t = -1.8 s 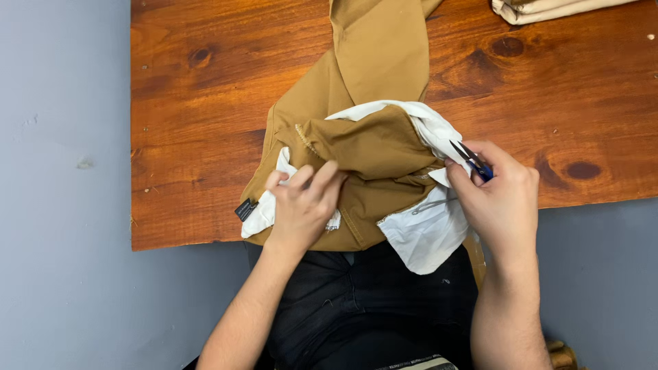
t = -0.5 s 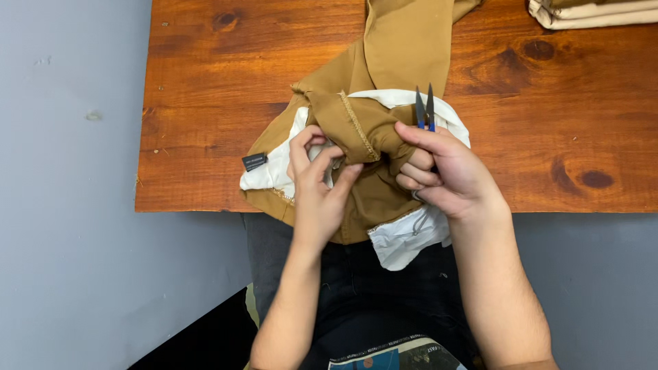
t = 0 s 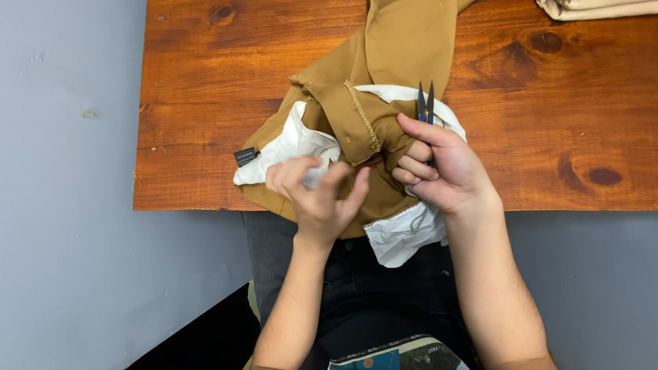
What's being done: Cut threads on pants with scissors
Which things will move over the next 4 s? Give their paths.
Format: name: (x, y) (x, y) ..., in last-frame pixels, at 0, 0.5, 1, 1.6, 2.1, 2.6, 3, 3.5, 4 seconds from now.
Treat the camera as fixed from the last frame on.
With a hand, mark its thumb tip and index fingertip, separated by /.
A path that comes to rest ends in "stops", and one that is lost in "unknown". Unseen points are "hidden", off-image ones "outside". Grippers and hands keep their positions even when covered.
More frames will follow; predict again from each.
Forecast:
blue-handled thread snips: (426, 109) (421, 113) (385, 143) (391, 134) (393, 137) (394, 135) (373, 154) (396, 127) (391, 131)
left hand: (371, 170)/(344, 171) (366, 157)/(365, 158) (343, 153)/(341, 155) (357, 155)/(322, 164) (352, 157)/(342, 160) (349, 163)/(351, 161) (344, 163)/(323, 140) (358, 159)/(357, 148) (355, 160)/(357, 164)
right hand: (399, 117)/(432, 146) (397, 126)/(423, 152) (347, 155)/(380, 170) (361, 141)/(378, 166) (365, 145)/(388, 171) (369, 143)/(392, 168) (335, 158)/(362, 171) (366, 144)/(390, 166) (364, 143)/(392, 165)

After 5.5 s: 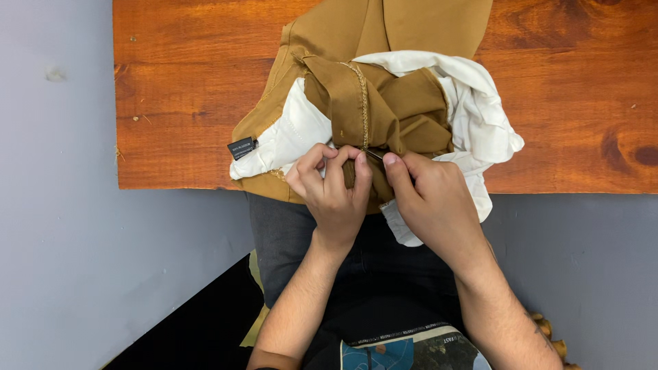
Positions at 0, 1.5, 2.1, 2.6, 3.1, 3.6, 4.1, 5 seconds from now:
tan pants with white pockets: (378, 103) (381, 104) (383, 102) (384, 102) (383, 104) (382, 105) (381, 103) (402, 110)
blue-handled thread snips: (380, 156) (381, 168) (387, 160) (369, 163) (362, 163) (361, 163) (451, 176) (579, 136)
left hand: (361, 152)/(355, 157) (276, 161)/(280, 169) (359, 150)/(340, 163) (342, 153)/(342, 155) (334, 155)/(335, 158) (339, 160)/(339, 167) (119, 163)/(61, 133) (435, 165)/(452, 146)
right hand: (393, 153)/(400, 190) (395, 163)/(400, 202) (408, 145)/(388, 194) (375, 151)/(382, 197) (372, 153)/(382, 199) (369, 149)/(383, 194) (422, 187)/(432, 187) (530, 138)/(545, 168)

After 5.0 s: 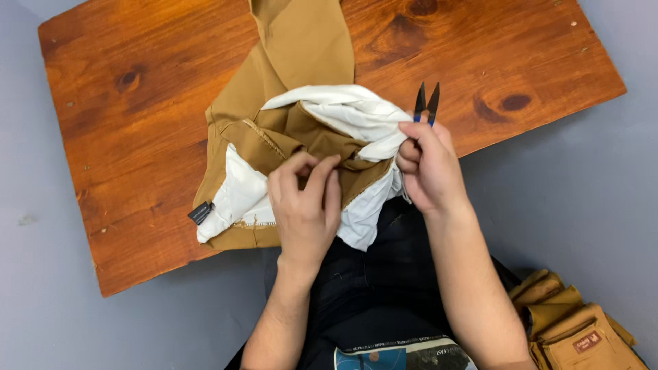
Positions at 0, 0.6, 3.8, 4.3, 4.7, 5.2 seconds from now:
tan pants with white pockets: (300, 139) (300, 135) (380, 78) (400, 88) (324, 93) (284, 97)
blue-handled thread snips: (426, 109) (418, 126) hidden (543, 108) (471, 72) (414, 58)
left hand: (336, 170)/(340, 151) (357, 161)/(363, 153) (405, 150)/(406, 136) (413, 161)/(409, 110) (357, 98)/(345, 68) (333, 130)/(321, 103)
right hand: (398, 123)/(416, 140) (397, 135)/(405, 142) (428, 134)/(429, 130) (522, 96)/(520, 114) (446, 66)/(439, 89) (405, 56)/(407, 79)

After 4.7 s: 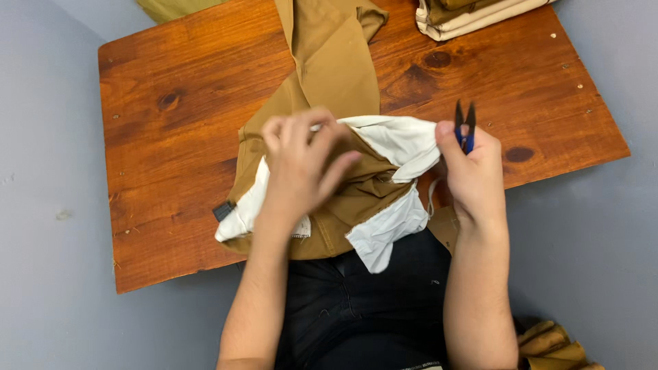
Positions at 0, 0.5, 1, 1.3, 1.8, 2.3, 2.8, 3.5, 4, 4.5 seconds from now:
tan pants with white pockets: (327, 149) (286, 152) (294, 150) (292, 149) (300, 147) stops
blue-handled thread snips: (465, 129) (408, 112) (388, 138) (388, 133) (426, 139) (412, 167) (417, 159) (394, 175) (380, 176) (380, 178)
left hand: (363, 161)/(350, 134) (337, 183)/(324, 158) (352, 166)/(345, 167) (364, 165)/(362, 170) (372, 169)/(368, 166) (361, 177)/(362, 176) (351, 180)/(358, 180) (364, 176)/(364, 171) (361, 180)/(364, 180) (359, 186)/(362, 187)
right hand: (441, 124)/(437, 145) (399, 111)/(403, 130) (362, 146)/(368, 140) (368, 135)/(371, 149) (405, 134)/(393, 147) (384, 170)/(383, 138) (390, 164)/(386, 160) (406, 167)/(415, 203) (394, 169)/(413, 205) (390, 173)/(411, 204)

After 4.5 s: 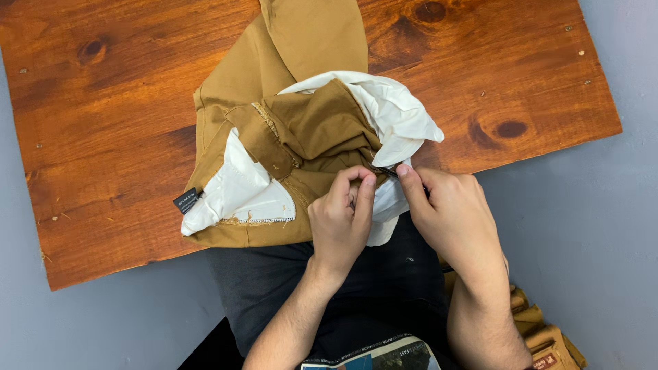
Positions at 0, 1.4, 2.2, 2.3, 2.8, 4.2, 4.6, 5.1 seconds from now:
blue-handled thread snips: (393, 173) (460, 178) (427, 145) (429, 144) (449, 156) (388, 184) (388, 180) (389, 173)
left hand: (367, 178)/(370, 179) (69, 223)/(63, 226) (376, 150)/(382, 133) (377, 149)/(383, 137) (367, 155)/(363, 155) (373, 179)/(368, 183) (372, 184)/(366, 189) (368, 184)/(366, 189)
right hand: (406, 168)/(423, 209) (426, 181)/(444, 202) (397, 131)/(408, 157) (398, 132)/(408, 160) (423, 149)/(427, 177) (407, 187)/(404, 225) (401, 179)/(402, 215) (402, 174)/(405, 211)

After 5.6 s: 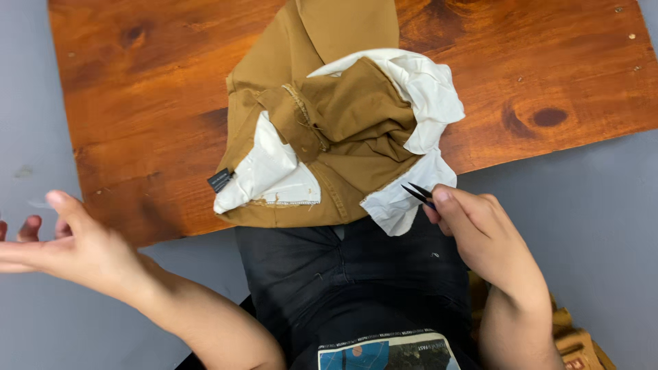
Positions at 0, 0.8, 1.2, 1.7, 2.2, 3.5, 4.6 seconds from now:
blue-handled thread snips: (422, 195) (403, 200) (387, 209) (394, 199) (373, 217) (304, 123) (300, 124)
left hand: (54, 201)/(14, 206) (98, 181)/(100, 183) (297, 115)/(295, 124) (97, 188)/(75, 156) (256, 113)/(255, 110) (264, 131)/(264, 133) (272, 120)/(278, 114)
right hand: (440, 189)/(444, 228) (420, 196)/(423, 234) (407, 205)/(409, 240) (412, 193)/(415, 230) (387, 214)/(390, 244) (312, 131)/(318, 126) (306, 108)/(326, 150)

